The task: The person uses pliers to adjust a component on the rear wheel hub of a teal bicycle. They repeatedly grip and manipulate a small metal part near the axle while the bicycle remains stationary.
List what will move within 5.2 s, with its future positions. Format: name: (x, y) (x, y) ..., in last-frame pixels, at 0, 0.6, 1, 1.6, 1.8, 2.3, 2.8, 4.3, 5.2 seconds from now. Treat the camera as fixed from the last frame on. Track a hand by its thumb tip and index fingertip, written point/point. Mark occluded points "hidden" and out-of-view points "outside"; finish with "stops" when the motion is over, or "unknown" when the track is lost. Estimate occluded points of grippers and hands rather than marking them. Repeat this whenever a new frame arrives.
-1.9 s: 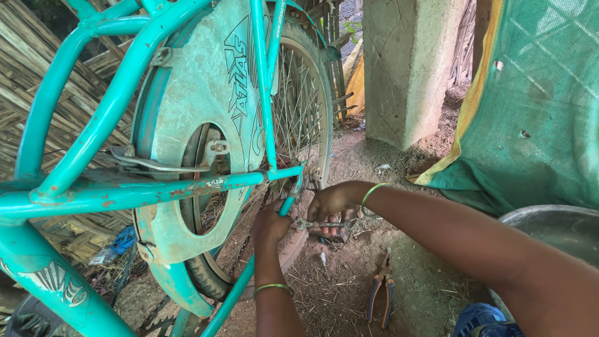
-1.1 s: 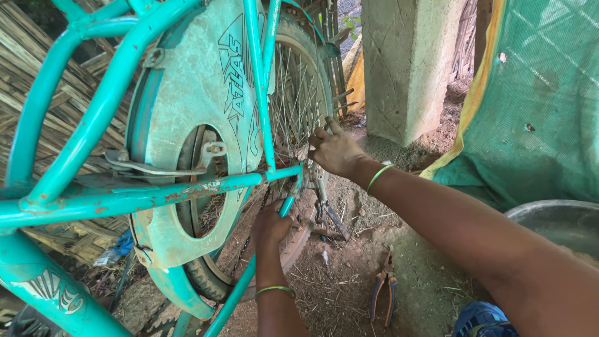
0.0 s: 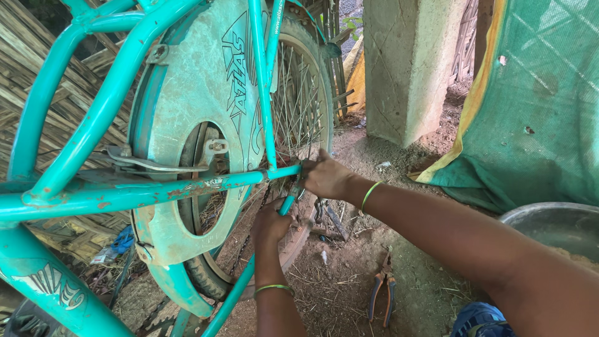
silver open-ended wrench: (300, 180) (326, 215) (305, 174) (305, 179) (320, 206) (319, 186) (300, 179) (300, 176) (328, 208)
right hand: (323, 186)/(317, 187) (325, 214)/(319, 219) (323, 177)/(306, 179) (322, 184)/(310, 185) (323, 204)/(323, 212) (326, 187)/(321, 185) (320, 183)/(306, 185) (324, 187)/(312, 184) (319, 207)/(320, 213)

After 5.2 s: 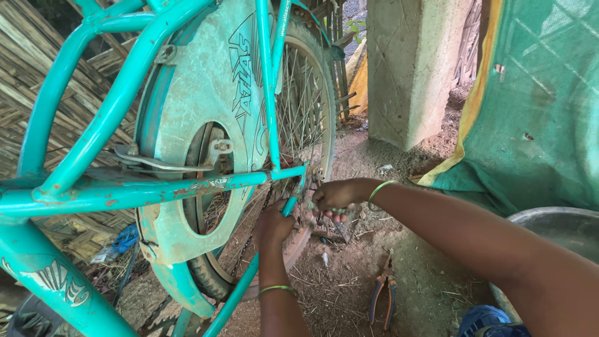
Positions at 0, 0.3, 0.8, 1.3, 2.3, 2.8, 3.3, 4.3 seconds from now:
silver open-ended wrench: (329, 212) (328, 197) (298, 186) (318, 206) (303, 178) (303, 179) (316, 222) (300, 183)
right hand: (320, 210)/(321, 216) (324, 198)/(327, 199) (319, 194)/(305, 193) (315, 206)/(316, 205) (325, 187)/(312, 186) (316, 190)/(304, 186) (314, 214)/(315, 219) (314, 192)/(314, 192)

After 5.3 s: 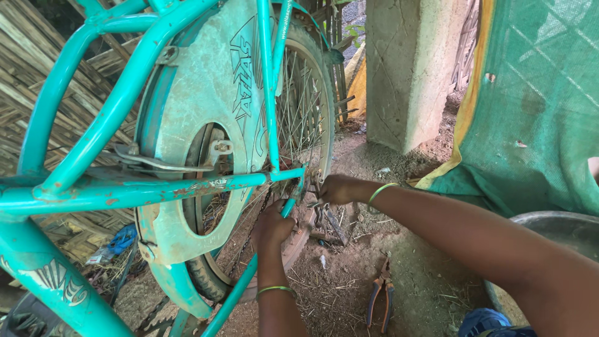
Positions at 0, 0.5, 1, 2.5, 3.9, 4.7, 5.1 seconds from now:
silver open-ended wrench: (323, 200) (301, 179) (303, 180) (299, 181) (323, 151) (269, 136) (239, 120)
left hand: (289, 223)/(286, 201) (290, 222)/(285, 198) (291, 222)/(286, 198) (290, 222)/(283, 198) (273, 297)/(271, 265) (176, 218)/(183, 193) (187, 205)/(183, 165)
right hand: (320, 201)/(323, 203) (322, 188)/(308, 187) (320, 190)/(318, 194) (321, 192)/(320, 190) (338, 152)/(314, 149) (283, 137)/(272, 133) (256, 112)/(242, 115)

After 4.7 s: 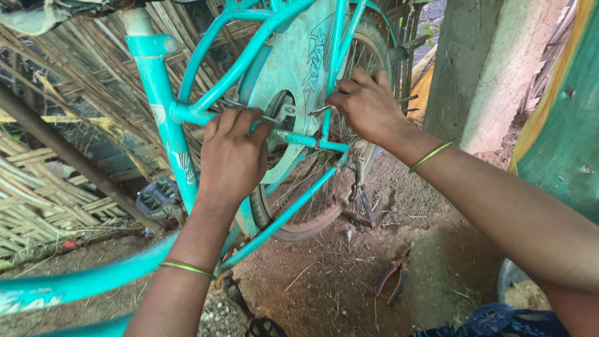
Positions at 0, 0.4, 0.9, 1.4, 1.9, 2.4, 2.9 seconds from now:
silver open-ended wrench: (329, 107) (310, 91) (304, 88) (317, 113) (323, 113) (346, 67) (330, 92)
left hand: (262, 142)/(269, 128) (266, 140)/(271, 112) (267, 136)/(274, 113) (269, 135)/(276, 112) (267, 137)/(272, 114) stops
right hand: (339, 109)/(332, 105) (324, 87)/(313, 87) (309, 89)/(304, 86) (312, 115)/(311, 109) (316, 109)/(312, 115) (359, 48)/(334, 58) (336, 94)/(331, 88)

